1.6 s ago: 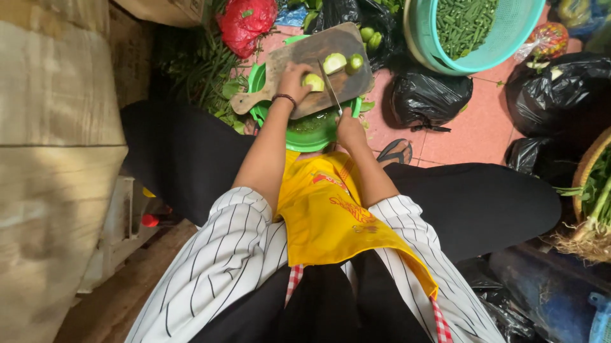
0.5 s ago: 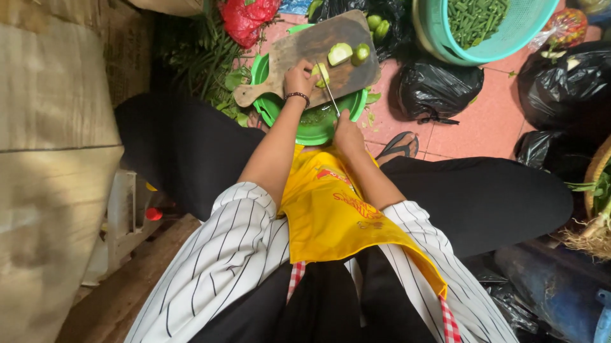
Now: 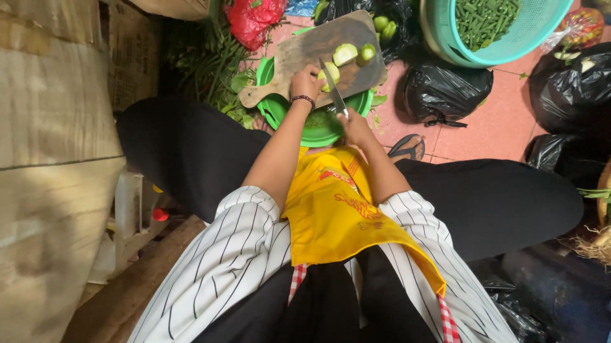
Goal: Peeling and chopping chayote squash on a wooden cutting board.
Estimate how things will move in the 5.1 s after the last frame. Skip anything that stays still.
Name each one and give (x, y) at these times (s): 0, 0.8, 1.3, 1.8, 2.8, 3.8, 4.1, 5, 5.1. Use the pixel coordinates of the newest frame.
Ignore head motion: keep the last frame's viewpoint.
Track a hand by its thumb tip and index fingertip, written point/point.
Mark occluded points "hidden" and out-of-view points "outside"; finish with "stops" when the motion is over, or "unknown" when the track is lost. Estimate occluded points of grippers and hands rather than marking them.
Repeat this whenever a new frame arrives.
kitchen knife: (336, 93) (348, 95) (346, 98) (346, 100) (348, 94) (346, 93) (345, 97) (337, 95) (335, 96)
pale cut chayote chunk: (327, 76) (316, 68) (323, 68) (323, 66) (334, 71) (336, 67) (338, 67) (322, 72) (318, 76)
left hand: (325, 80)/(318, 73) (320, 80)/(311, 58) (320, 79)/(319, 64) (320, 73)/(319, 64) (332, 81)/(332, 65) (325, 76)/(325, 69) (310, 69)/(313, 63) (317, 78)/(315, 69) (317, 78)/(315, 68)
right hand: (339, 114)/(344, 114) (354, 122)/(365, 121) (352, 124)/(361, 122) (355, 124)/(363, 124) (354, 120)/(362, 119) (351, 116)/(360, 116) (349, 118)/(359, 118) (344, 115)/(352, 114) (341, 117)/(348, 116)

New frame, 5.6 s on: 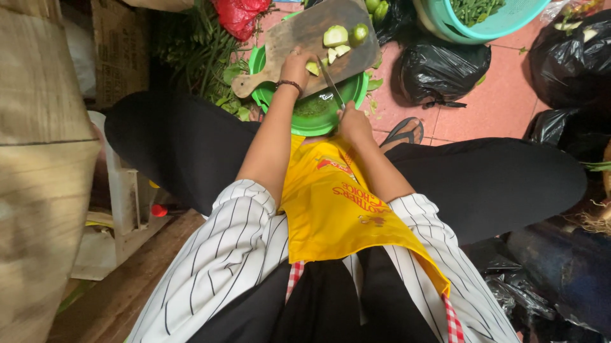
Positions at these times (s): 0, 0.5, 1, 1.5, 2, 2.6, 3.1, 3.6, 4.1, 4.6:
kitchen knife: (332, 88) (331, 92) (333, 86) (328, 87) (358, 82) (360, 102) (360, 104) (341, 89) (336, 81) (333, 78)
pale cut chayote chunk: (312, 68) (318, 64) (316, 61) (317, 61) (320, 62) (328, 103) hidden hidden hidden hidden
thick cut chayote chunk: (335, 36) (335, 36) (335, 36) (335, 36) (335, 36) (335, 36) (333, 40) (317, 56) (324, 58) (324, 57)
left hand: (310, 66)/(316, 58) (317, 72)/(313, 57) (309, 67)/(309, 56) (311, 65)/(306, 58) (310, 65)/(309, 49) (321, 86)/(330, 89) (333, 51)/(336, 30) (314, 56)/(315, 42) (319, 58)/(315, 52) (316, 59)/(316, 51)
right hand: (339, 110)/(349, 110) (336, 113)/(345, 114) (337, 110)/(343, 112) (335, 111)/(345, 109) (360, 101)/(369, 100) (372, 115)/(378, 109) (376, 120)/(383, 119) (347, 114)/(355, 111) (341, 103)/(352, 100) (338, 98)/(347, 96)

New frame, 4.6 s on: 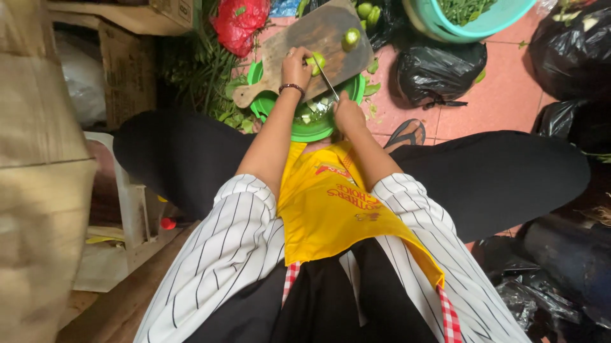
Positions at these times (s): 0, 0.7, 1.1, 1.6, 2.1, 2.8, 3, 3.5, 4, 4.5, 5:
kitchen knife: (327, 82) (326, 85) (327, 81) (324, 84) (321, 85) (341, 83) (337, 82) (331, 88) (330, 95) (375, 62) (339, 78)
rounded chayote end piece: (351, 39) (351, 39) (351, 39) (351, 39) (351, 39) (351, 39) (351, 39) (351, 39) (351, 39) (351, 39) (321, 53)
left hand: (309, 65)/(308, 57) (310, 74)/(305, 62) (307, 75)/(303, 62) (306, 73)/(303, 62) (304, 73)/(300, 65) (308, 67)/(316, 50) (312, 74)/(310, 61) (312, 72)/(310, 64) (307, 77)/(311, 59) (329, 65)/(329, 51) (318, 65)/(311, 50)
right hand: (334, 102)/(344, 98) (336, 105)/(346, 104) (336, 102)/(346, 101) (335, 106)/(345, 105) (332, 103)/(343, 101) (351, 102)/(361, 102) (346, 103)/(355, 102) (340, 110)/(351, 110) (344, 112)/(351, 112) (379, 83)/(388, 86) (350, 100)/(357, 101)

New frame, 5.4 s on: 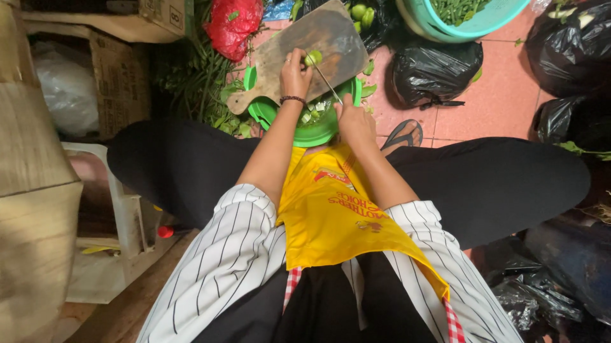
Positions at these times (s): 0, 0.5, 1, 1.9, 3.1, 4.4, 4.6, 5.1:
kitchen knife: (327, 83) (326, 80) (331, 77) (321, 86) (330, 87) (342, 96) (363, 75) (343, 86)
rounded chayote end piece: (313, 58) (312, 55) (311, 67) (309, 67) (308, 70) (311, 68) (320, 48) (314, 55)
left hand: (309, 67)/(305, 55) (312, 65)/(306, 52) (305, 65)/(311, 56) (305, 64)/(301, 58) (312, 77)/(305, 63) (308, 72)/(309, 59) (331, 86)/(325, 82) (298, 53)/(306, 37)
right hand: (336, 105)/(347, 105) (334, 100)/(343, 97) (343, 97)/(344, 107) (329, 108)/(340, 106) (337, 109)/(348, 108) (357, 111)/(365, 117) (374, 95)/(382, 97) (356, 104)/(367, 105)

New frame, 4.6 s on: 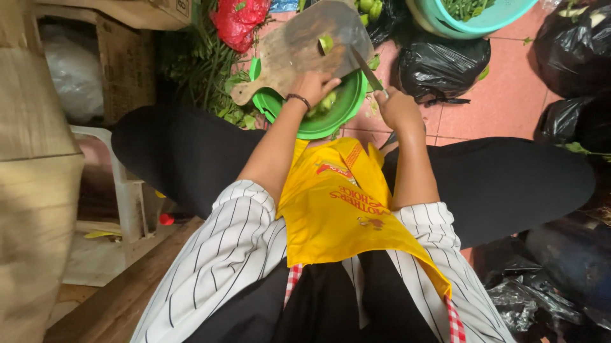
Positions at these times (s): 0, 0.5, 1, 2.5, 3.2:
kitchen knife: (368, 71) (348, 82) (336, 80) (328, 85) (337, 88)
rounded chayote end piece: (326, 44) (319, 50) (306, 67) stops
left hand: (336, 82)/(329, 78) (303, 47)/(313, 31) (305, 64)/(291, 60) (299, 79)/(313, 65) (301, 74)/(312, 62)
right hand: (378, 91)/(386, 94) (360, 100)/(370, 102) (346, 103)/(355, 105) (341, 100)/(353, 100) (349, 104)/(360, 103)

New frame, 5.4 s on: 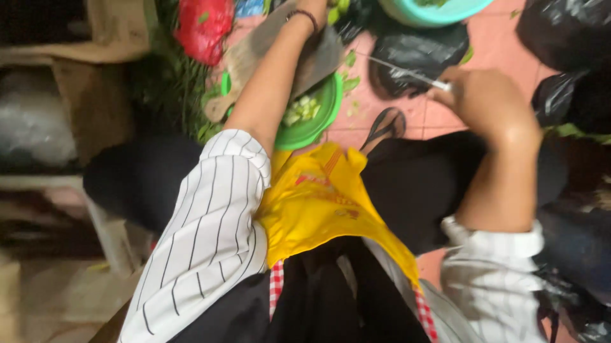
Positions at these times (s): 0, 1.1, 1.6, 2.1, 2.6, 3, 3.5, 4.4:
kitchen knife: (411, 73) outside outside outside outside (380, 43) (334, 40) (296, 51)
whole green chayote: hidden outside outside (317, 17) (336, 57) (279, 40) (292, 43) (277, 48)
right hand: (433, 92)/(445, 81) outside outside (354, 48)/outside (364, 26)/(367, 17) (384, 62)/(401, 43) (331, 68)/(341, 49) (314, 87)/(321, 78)

